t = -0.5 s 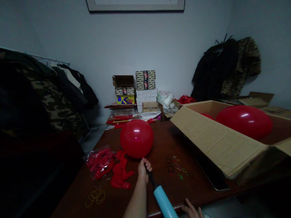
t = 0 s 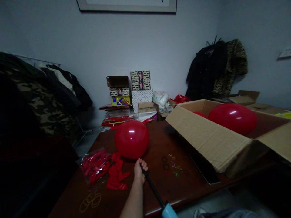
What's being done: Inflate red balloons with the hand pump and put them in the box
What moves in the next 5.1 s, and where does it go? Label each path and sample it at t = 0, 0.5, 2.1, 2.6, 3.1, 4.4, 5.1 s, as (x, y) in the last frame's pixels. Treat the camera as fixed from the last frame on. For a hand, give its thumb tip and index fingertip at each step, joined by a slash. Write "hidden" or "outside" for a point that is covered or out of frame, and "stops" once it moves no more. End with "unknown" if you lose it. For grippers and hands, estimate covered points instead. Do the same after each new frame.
blue and black hand pump: (167, 209) (166, 200) (169, 208) (160, 191) (151, 176) (155, 179) (160, 189)

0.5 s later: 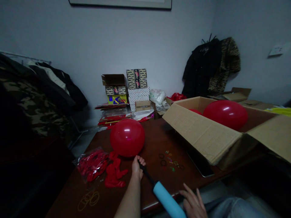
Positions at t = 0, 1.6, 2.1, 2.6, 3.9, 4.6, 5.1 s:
inflated red balloon: (127, 138) (134, 136) (126, 137) hidden (128, 138) (129, 134) (120, 138)
blue and black hand pump: (163, 194) (166, 201) (157, 186) (148, 172) (153, 175) (157, 184) (160, 185)

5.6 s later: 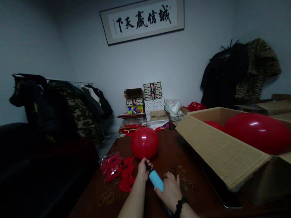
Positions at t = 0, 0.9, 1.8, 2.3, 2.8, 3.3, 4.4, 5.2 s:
inflated red balloon: (145, 143) (138, 142) (151, 137) (134, 138) (135, 141) (141, 137) (136, 141) (147, 144)
blue and black hand pump: (157, 182) (171, 197) (163, 182) (167, 197) (165, 193) (159, 184) (168, 197) (167, 193)
left hand: (147, 157)/(146, 160) (144, 149)/(143, 152) (151, 150)/(151, 154) (141, 146)/(141, 149) (142, 149)/(141, 153) (145, 148)/(145, 153) (143, 151)/(142, 154) (149, 154)/(149, 159)
right hand: (158, 188)/(162, 182) (178, 217)/(183, 205) (163, 189)/(168, 185) unknown

